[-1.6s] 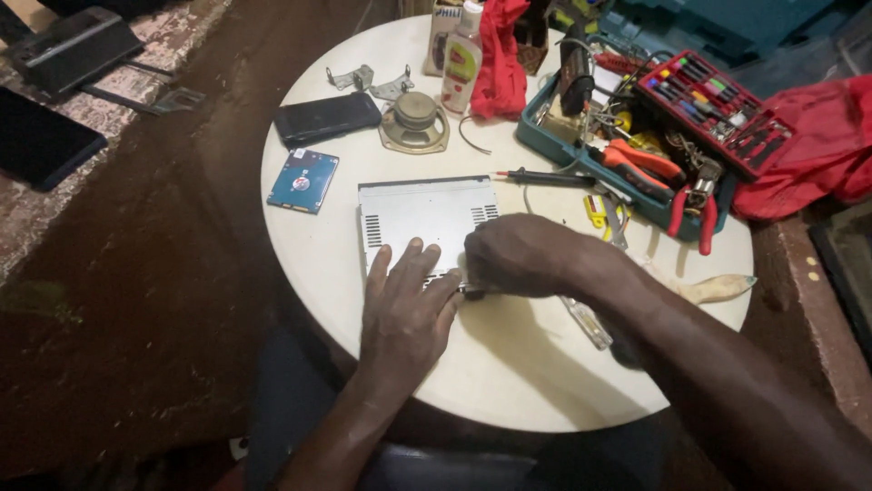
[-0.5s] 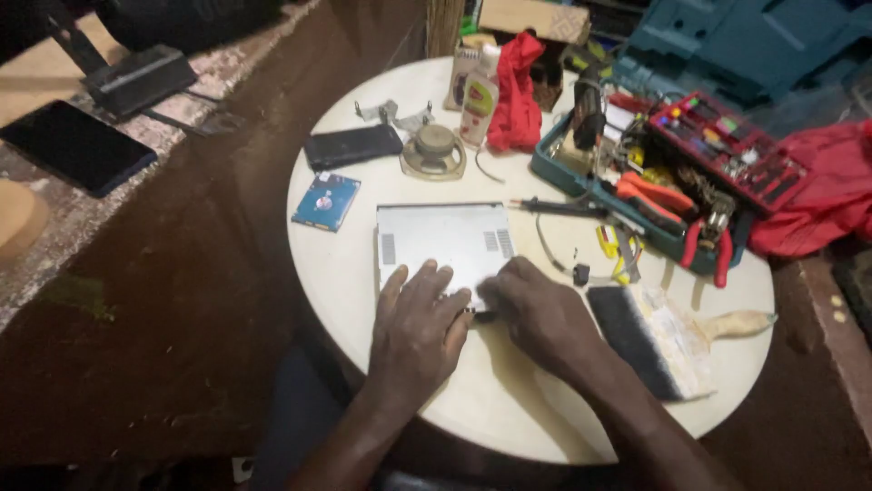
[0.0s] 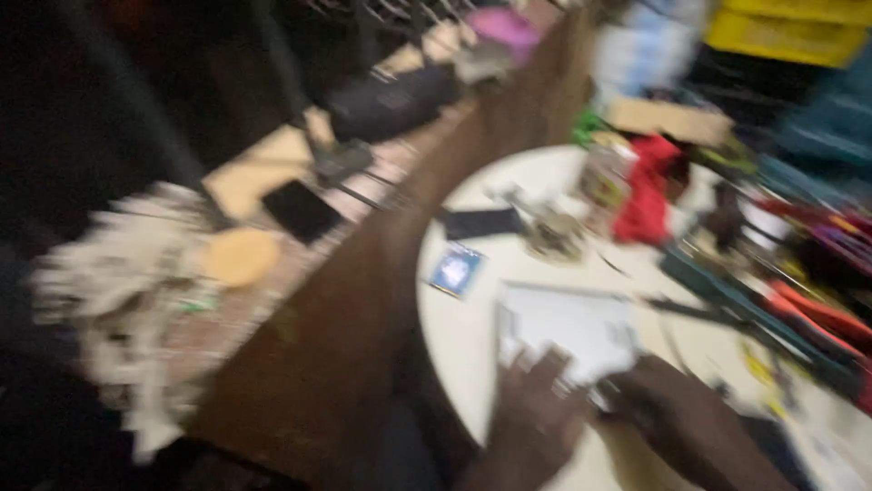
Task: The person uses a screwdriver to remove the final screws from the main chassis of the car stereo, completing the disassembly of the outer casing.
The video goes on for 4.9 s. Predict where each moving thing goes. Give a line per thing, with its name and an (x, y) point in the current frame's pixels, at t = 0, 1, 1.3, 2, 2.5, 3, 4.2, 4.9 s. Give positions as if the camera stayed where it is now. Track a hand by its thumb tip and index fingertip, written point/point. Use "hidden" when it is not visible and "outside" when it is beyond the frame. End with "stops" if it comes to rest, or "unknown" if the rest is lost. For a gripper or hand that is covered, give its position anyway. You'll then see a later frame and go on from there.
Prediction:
silver car stereo chassis: (565, 334) (594, 343) (589, 341) stops
small red-capped screwdriver: hidden (728, 400) (715, 384) (658, 379) (651, 381) (650, 382) (658, 376) (647, 375)
left hand: (588, 413)/(594, 395) (612, 397)/(615, 389) (609, 397)/(613, 393) (604, 400)/(606, 394) (609, 398)/(609, 392) stops
right hand: (618, 415)/(614, 414) (705, 385)/(702, 377) (714, 392)/(687, 362) (669, 354)/(673, 332) (661, 360)/(664, 338) (664, 356)/(667, 332) (647, 369)/(650, 346) (644, 356)/(656, 333)

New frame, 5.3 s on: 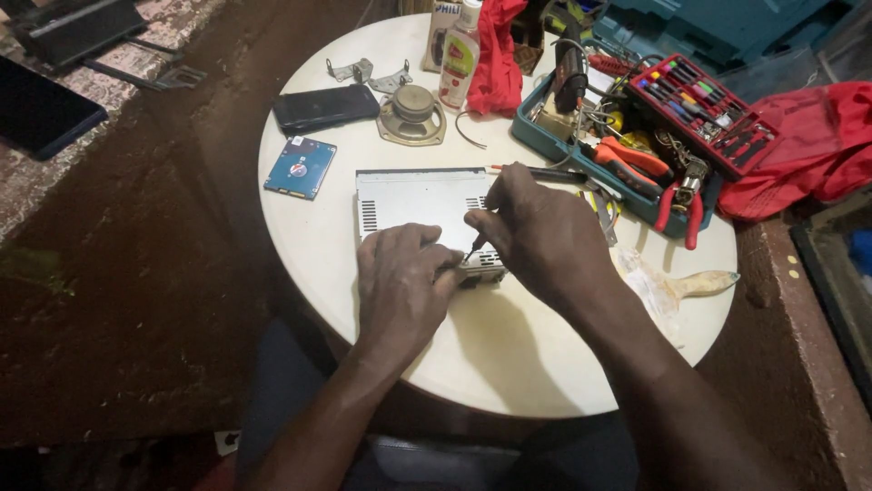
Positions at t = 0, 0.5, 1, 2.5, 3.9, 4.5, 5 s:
silver car stereo chassis: (426, 221) (425, 214) (427, 216) (420, 218) (423, 216) (434, 211) (440, 209)
right hand: (476, 218)/(498, 203) (481, 219)/(485, 202) (486, 219)/(494, 194) (461, 254)/(474, 256) (464, 259)/(470, 252) stops

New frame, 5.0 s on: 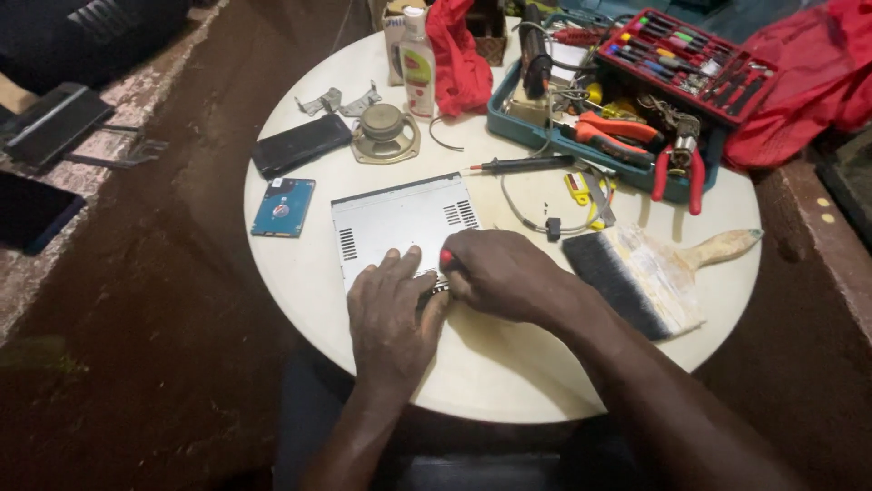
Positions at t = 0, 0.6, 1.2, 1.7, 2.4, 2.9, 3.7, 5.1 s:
silver car stereo chassis: (405, 237) (400, 241) (398, 248) (393, 243) (380, 193) (380, 193) (445, 195) (408, 199)
small red-capped screwdriver: (447, 259) (449, 265) (453, 258) (542, 254) (580, 290) (559, 276) (529, 216) (524, 253)
left hand: (449, 294)/(433, 280) (448, 296)/(434, 282) (451, 302)/(432, 285) (390, 307)/(352, 268) (313, 252)/(245, 189) (293, 81)/(246, 13) (418, 221)/(360, 194) (372, 244)/(355, 179)
right hand: (448, 277)/(453, 270) (452, 283)/(454, 270) (461, 271)/(448, 257) (511, 259)/(506, 258) (527, 295)/(523, 298) (515, 285)/(513, 292) (508, 240)/(502, 218) (493, 252)/(483, 252)

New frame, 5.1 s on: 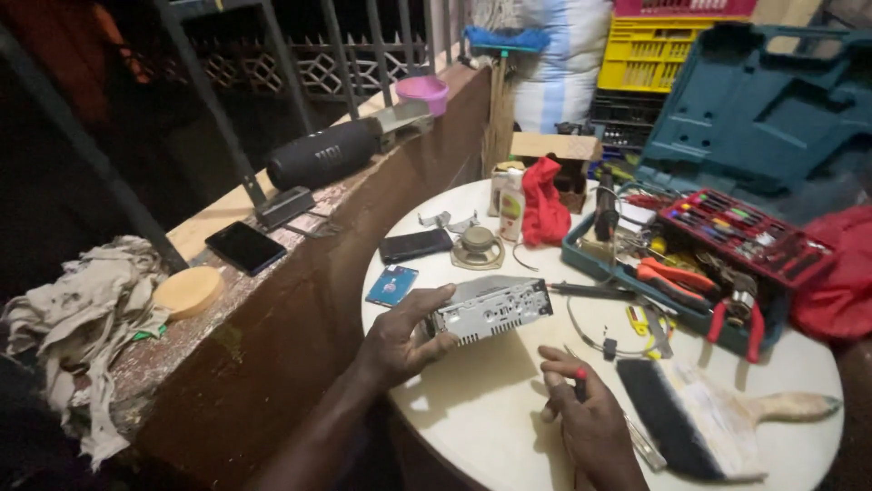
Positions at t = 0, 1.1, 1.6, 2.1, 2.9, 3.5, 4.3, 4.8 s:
small red-capped screwdriver: (580, 385) (600, 398) (596, 372) (591, 379) (543, 356) (545, 340) (535, 347) (535, 327)
left hand: (452, 342)/(450, 291) (476, 355)/(463, 299) (472, 360)/(464, 300) (488, 363)/(477, 303) (529, 371)/(515, 333) (523, 360)/(517, 332) (516, 343)/(514, 328) (536, 347)/(510, 315)
right hand: (552, 376)/(543, 375) (572, 380)/(564, 370) (571, 366)/(562, 341) (547, 371)/(558, 362) (529, 360)/(536, 352) (527, 350)/(528, 327) (523, 345)/(521, 320) (518, 334)/(515, 304)

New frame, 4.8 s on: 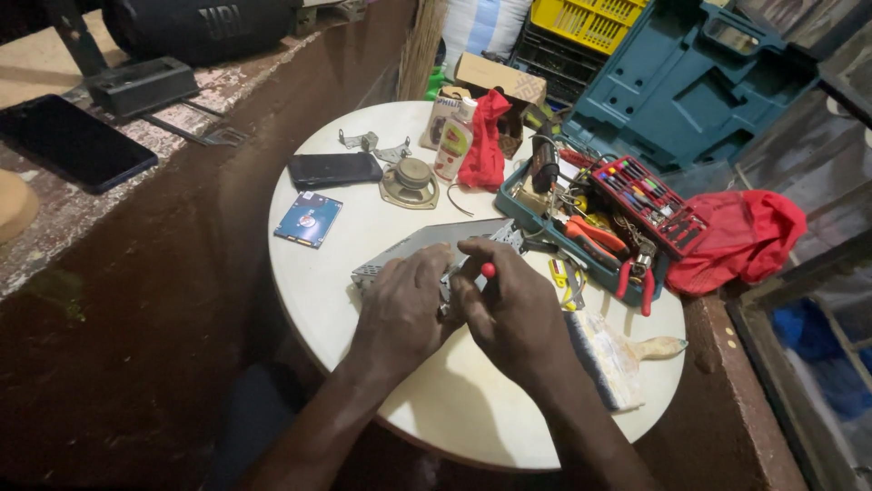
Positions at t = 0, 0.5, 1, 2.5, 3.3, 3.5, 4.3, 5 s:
silver car stereo chassis: (444, 255) (447, 256) (449, 254) (452, 255) (452, 254) (454, 262) (452, 248) (447, 233)
small red-capped screwdriver: (485, 276) (485, 280) (475, 287) (481, 289) (483, 279) (497, 276) (542, 230) (474, 178)
left hand: (477, 295)/(451, 258) (480, 295)/(452, 255) (479, 288)/(456, 257) (479, 295)/(455, 253) (484, 296)/(449, 250) (481, 304)/(444, 248) (450, 282)/(432, 218) (450, 262)/(409, 205)
right hand: (464, 282)/(465, 247) (466, 282)/(464, 277) (468, 292)/(468, 276) (468, 286)/(471, 277) (472, 284)/(471, 269) (471, 278)/(465, 265) (514, 239)/(518, 215) (480, 171)/(502, 100)

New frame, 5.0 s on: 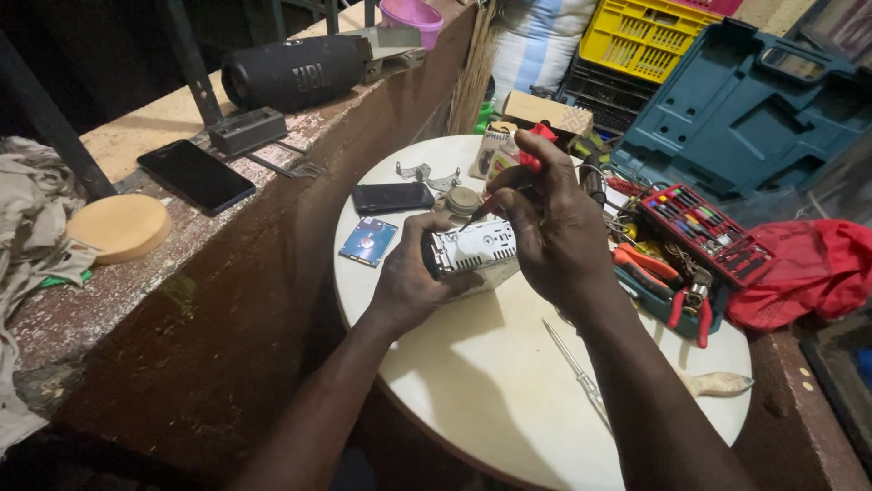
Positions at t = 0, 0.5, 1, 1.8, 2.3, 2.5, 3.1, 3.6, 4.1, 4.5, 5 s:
small red-capped screwdriver: (496, 199) (491, 192) (482, 194) (478, 197) (475, 204) (471, 204) (472, 198) (475, 198) (475, 202) stops
right hand: (502, 194)/(521, 132) (495, 192)/(507, 128) (485, 184)/(498, 111) (483, 160)/(489, 139) (490, 192)/(480, 156) (476, 185)/(475, 154) (470, 179)/(470, 146) (471, 185)/(468, 150) (473, 186)/(486, 162) (472, 190)/(480, 168) (476, 184)/(488, 171)

